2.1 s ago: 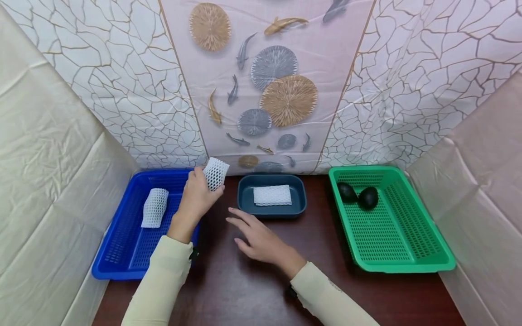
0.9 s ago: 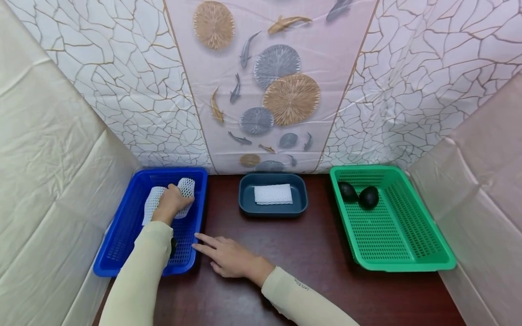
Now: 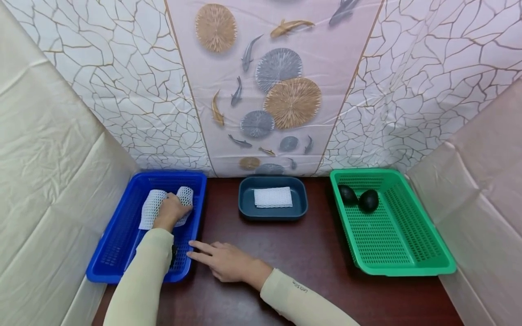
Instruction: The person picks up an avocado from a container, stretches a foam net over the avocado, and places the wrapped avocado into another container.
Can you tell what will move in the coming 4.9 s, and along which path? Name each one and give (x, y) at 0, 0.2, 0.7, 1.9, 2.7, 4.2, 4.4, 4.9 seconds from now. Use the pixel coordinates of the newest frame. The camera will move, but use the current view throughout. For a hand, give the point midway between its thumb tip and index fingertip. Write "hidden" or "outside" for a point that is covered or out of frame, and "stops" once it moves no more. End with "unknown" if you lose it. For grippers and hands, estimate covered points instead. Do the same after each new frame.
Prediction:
left hand: (186, 200) (186, 201) (187, 200) (206, 186) (237, 196) (267, 218) stops
right hand: (204, 259) (205, 259) (205, 260) (241, 238) (286, 225) (361, 189) (369, 187) (379, 187)

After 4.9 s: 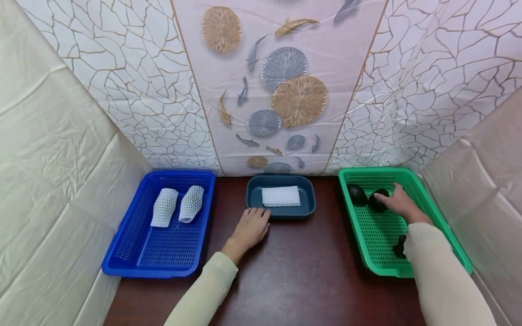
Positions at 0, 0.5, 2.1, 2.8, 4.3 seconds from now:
dark avocado: (378, 200) (379, 199) (388, 193) (385, 184) (326, 213)
right hand: (390, 187) (389, 189) (392, 191) (390, 178) (327, 209)

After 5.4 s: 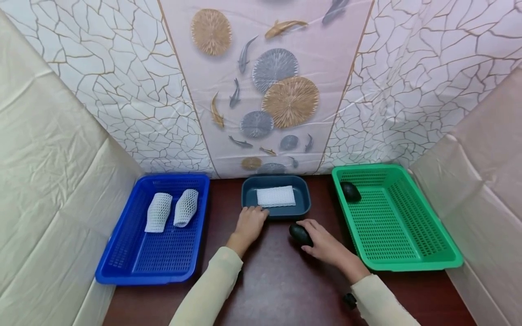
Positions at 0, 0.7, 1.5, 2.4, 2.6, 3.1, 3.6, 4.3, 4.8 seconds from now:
left hand: (269, 214) (270, 214) (270, 214) (273, 206) (273, 203) (275, 200) (277, 198) (278, 197) (275, 188)
right hand: (304, 233) (303, 239) (301, 238) (302, 218) (301, 212) (296, 201) (295, 197) (297, 195) (300, 193)

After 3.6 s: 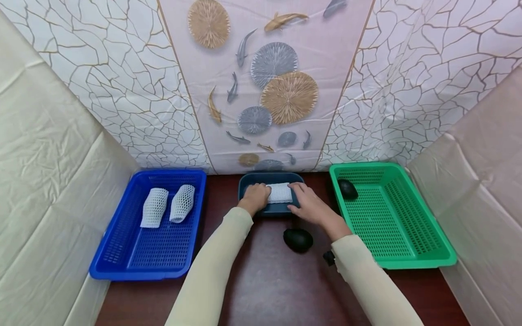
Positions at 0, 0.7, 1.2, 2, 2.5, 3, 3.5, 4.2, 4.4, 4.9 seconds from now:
white foam net sleeve: (277, 193) (278, 192) (278, 193) (278, 192) (280, 195) (282, 200) (285, 206) (279, 211) stops
left hand: (274, 195) (275, 195) (272, 185) (268, 185) (272, 190) (281, 197) (287, 198) (281, 193) (280, 193) (283, 200)
right hand: (293, 194) (294, 193) (297, 191) (300, 190) (299, 195) (298, 199) (296, 202) (296, 216) stops

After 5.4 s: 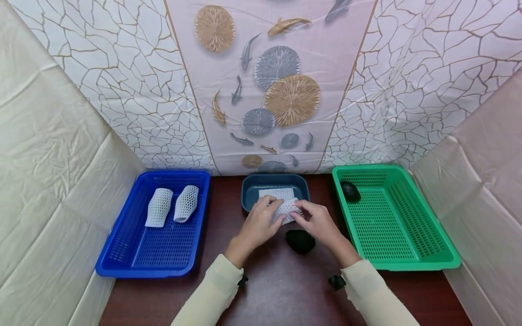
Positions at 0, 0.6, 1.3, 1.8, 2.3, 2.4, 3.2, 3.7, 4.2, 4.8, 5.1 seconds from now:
dark avocado: (300, 241) (300, 241) (300, 241) (300, 241) (300, 241) (300, 241) (300, 241) (300, 241) (302, 239) (308, 219) (307, 213)
white foam net sleeve: (285, 211) (282, 216) (282, 216) (285, 212) (284, 214) (283, 213) (276, 211) stops
left hand: (290, 208) (284, 203) (284, 205) (291, 210) (290, 215) (288, 214) (279, 212) stops
right hand: (296, 210) (298, 220) (300, 219) (300, 219) (299, 219) (300, 218) (303, 233) (305, 238) (307, 235) (313, 219) (316, 213)

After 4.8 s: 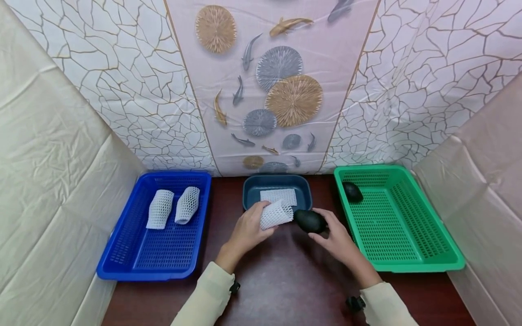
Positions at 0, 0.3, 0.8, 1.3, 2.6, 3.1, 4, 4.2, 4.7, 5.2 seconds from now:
dark avocado: (310, 221) (310, 214) (305, 213) (300, 215) (291, 221) (291, 223) (292, 223) (289, 223) (273, 210) (244, 199)
white foam net sleeve: (276, 214) (275, 214) (277, 214) (283, 216) (290, 221) (290, 222) (292, 223) (289, 223) (274, 210) (247, 197)
left hand: (278, 214) (277, 214) (280, 213) (285, 215) (295, 218) (294, 217) (294, 220) (292, 218) (275, 210) (250, 197)
right hand: (315, 221) (318, 214) (313, 212) (306, 215) (301, 218) (298, 220) (298, 219) (294, 220) (292, 210) (277, 218)

